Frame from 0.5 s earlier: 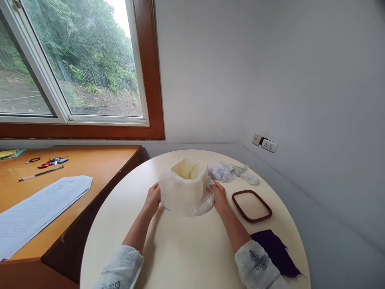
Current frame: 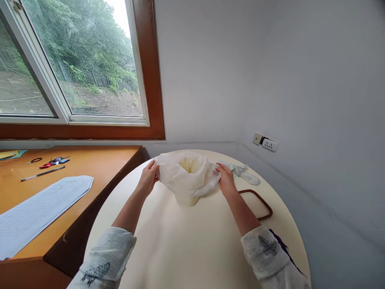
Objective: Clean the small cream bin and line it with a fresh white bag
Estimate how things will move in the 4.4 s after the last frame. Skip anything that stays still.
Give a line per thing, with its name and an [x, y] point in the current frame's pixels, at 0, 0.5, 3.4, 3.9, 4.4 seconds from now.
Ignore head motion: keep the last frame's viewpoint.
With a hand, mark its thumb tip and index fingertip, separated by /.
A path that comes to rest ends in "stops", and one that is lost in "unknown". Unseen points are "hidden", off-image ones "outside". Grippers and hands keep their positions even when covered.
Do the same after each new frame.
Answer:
translucent white plastic bin bag: [188, 176] [186, 168] [209, 198] [209, 206] [210, 213]
left hand: [162, 167]/[162, 165] [151, 164]/[151, 154] [200, 227]/[198, 228] unknown
right hand: [217, 168]/[217, 163] [229, 167]/[230, 164] unknown

